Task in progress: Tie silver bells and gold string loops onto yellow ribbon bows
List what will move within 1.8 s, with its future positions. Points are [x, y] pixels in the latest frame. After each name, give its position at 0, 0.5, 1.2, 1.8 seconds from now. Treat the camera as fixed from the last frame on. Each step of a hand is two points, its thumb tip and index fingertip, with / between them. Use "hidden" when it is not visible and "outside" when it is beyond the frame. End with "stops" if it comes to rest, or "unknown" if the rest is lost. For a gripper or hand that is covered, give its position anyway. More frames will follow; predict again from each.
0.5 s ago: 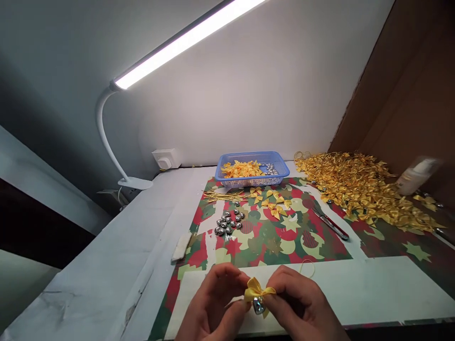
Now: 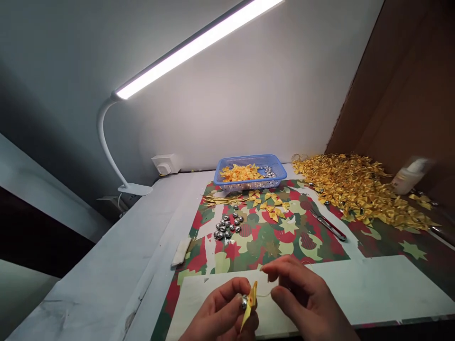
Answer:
yellow ribbon bow with silver bell: [258, 294] [259, 290] [255, 285] [255, 285]
needle with yellow thread: [266, 292] [276, 284] [287, 275] [291, 280]
right hand: [271, 287]/[260, 279] [271, 284]/[279, 300] [291, 252]/[279, 244] [306, 245]/[291, 234]

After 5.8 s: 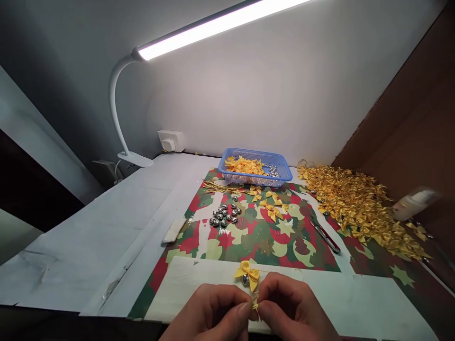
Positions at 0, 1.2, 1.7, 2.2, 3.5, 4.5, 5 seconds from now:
yellow ribbon bow with silver bell: [247, 275] [247, 275] [247, 275] [247, 275] [254, 302] [260, 295] [261, 294]
gold string loop: [255, 307] [255, 311] [255, 314] [251, 313] [257, 308] [265, 302] [266, 309]
right hand: [255, 305]/[259, 313] [262, 305]/[266, 323] [260, 320]/[259, 318] [265, 316]/[268, 329] [269, 312]/[272, 324] [274, 293]/[266, 303] [275, 298]/[268, 306]

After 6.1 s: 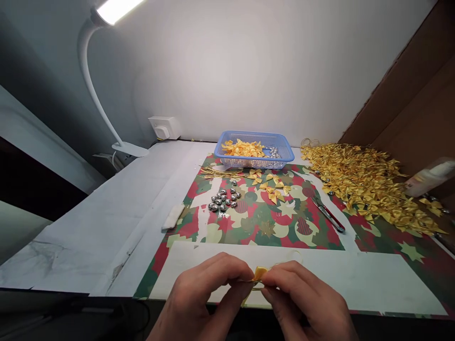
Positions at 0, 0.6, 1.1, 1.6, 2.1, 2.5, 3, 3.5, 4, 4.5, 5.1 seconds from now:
yellow ribbon bow with silver bell: [257, 278] [256, 278] [254, 278] [256, 275] [253, 279] [254, 276] [250, 278] [250, 277] [249, 277] [249, 273] [252, 262]
needle with yellow thread: [295, 256] [295, 256] hidden hidden hidden hidden hidden hidden [272, 266] [262, 270] [258, 285]
left hand: [247, 279]/[253, 285] [245, 283]/[257, 295] [248, 278]/[255, 296] [248, 286]/[257, 288] [245, 277]/[255, 295] [246, 278]/[248, 291] [252, 282]/[257, 276] [255, 273]/[255, 274] [253, 273]/[250, 269] [252, 271]/[250, 270] [252, 260]/[242, 254]
right hand: [271, 286]/[261, 287] [268, 284]/[258, 285] [270, 281]/[259, 284] [271, 280]/[256, 278] [270, 279]/[254, 281] [268, 280]/[264, 267] [262, 275]/[263, 292] [262, 276]/[261, 289] [273, 267]/[268, 269] [265, 271]/[267, 288] [281, 266]/[270, 278]

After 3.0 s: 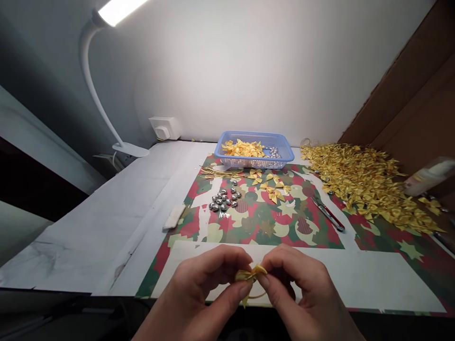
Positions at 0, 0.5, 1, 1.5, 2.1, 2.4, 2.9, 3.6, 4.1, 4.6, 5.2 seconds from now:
yellow ribbon bow with silver bell: [252, 277] [251, 275] [250, 275] [250, 272] [253, 260] [244, 245] [248, 255] [248, 256] [249, 256] [250, 260] [250, 265]
gold string loop: [256, 294] [256, 291] [256, 288] [254, 284] [258, 280] [247, 249] [254, 277] [253, 277] [254, 277] [254, 277] [253, 280]
needle with yellow thread: hidden hidden [273, 265] [264, 268] [260, 283] [319, 211] [258, 281] [258, 266] stops
left hand: [253, 280]/[258, 274] [256, 272]/[257, 272] [254, 271]/[251, 267] [253, 269]/[251, 268] [253, 259]/[244, 253] [247, 247]/[241, 243] [248, 254]/[234, 247] [249, 260]/[234, 245] [248, 258]/[237, 246] [251, 259]/[237, 249] [251, 263]/[241, 255]
right hand: [263, 274]/[264, 290] [263, 274]/[262, 287] [274, 266]/[269, 268] [266, 269]/[268, 286] [282, 265]/[271, 276] [325, 214]/[303, 219] [268, 277]/[259, 281] [270, 269]/[259, 274] stops

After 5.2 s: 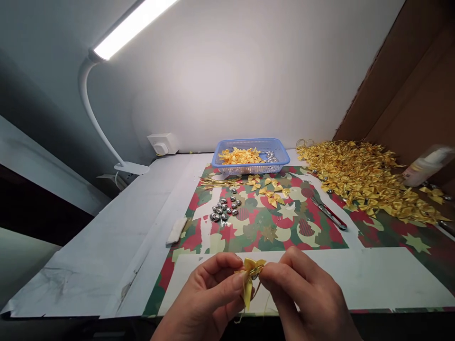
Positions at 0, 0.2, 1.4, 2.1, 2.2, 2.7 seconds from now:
yellow ribbon bow with silver bell: [252, 274] [252, 274] [252, 281] [252, 283] [252, 281] [253, 285]
gold string loop: [255, 290] [256, 290] [257, 290] [254, 299] [254, 299] [252, 303]
left hand: [252, 272]/[242, 265] [253, 271]/[241, 267] [253, 273]/[244, 269] [251, 271]/[244, 270] [251, 271]/[245, 270] [252, 275]/[247, 277]
right hand: [274, 274]/[260, 282] [275, 276]/[259, 283] [281, 277]/[262, 283] [276, 277]/[264, 289] stops

